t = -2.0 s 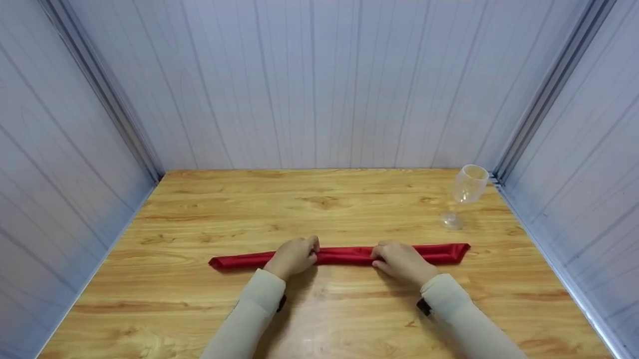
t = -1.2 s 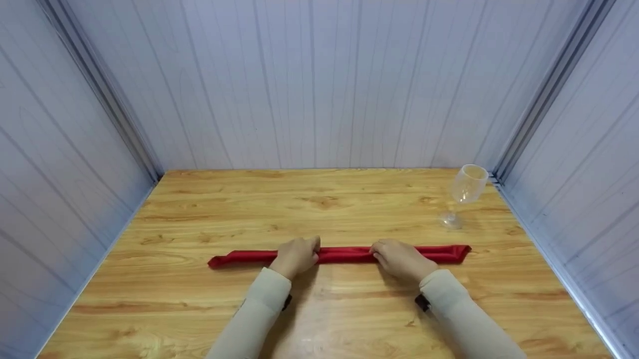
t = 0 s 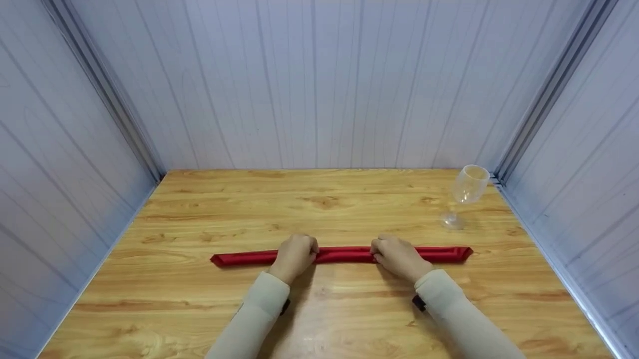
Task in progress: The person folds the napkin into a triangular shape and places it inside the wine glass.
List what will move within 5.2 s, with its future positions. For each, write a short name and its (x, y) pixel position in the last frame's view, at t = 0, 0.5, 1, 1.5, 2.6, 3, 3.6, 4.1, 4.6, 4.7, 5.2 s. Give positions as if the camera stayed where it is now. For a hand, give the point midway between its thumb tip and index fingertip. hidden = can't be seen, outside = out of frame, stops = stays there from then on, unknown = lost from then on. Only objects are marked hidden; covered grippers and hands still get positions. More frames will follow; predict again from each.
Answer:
left hand: (312, 252) (312, 256) (315, 265) (311, 259) (312, 254) (311, 255) (311, 254) (315, 250) (332, 253) stops

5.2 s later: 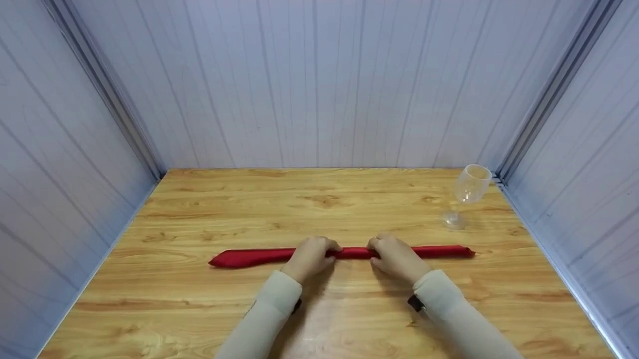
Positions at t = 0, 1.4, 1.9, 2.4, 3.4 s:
red satin napkin: (349, 253) (352, 251) (352, 242) (352, 226) hidden
left hand: (335, 252) (339, 251) (342, 241) (343, 226) unknown
right hand: (367, 253) (360, 254) (355, 245) (356, 229) unknown

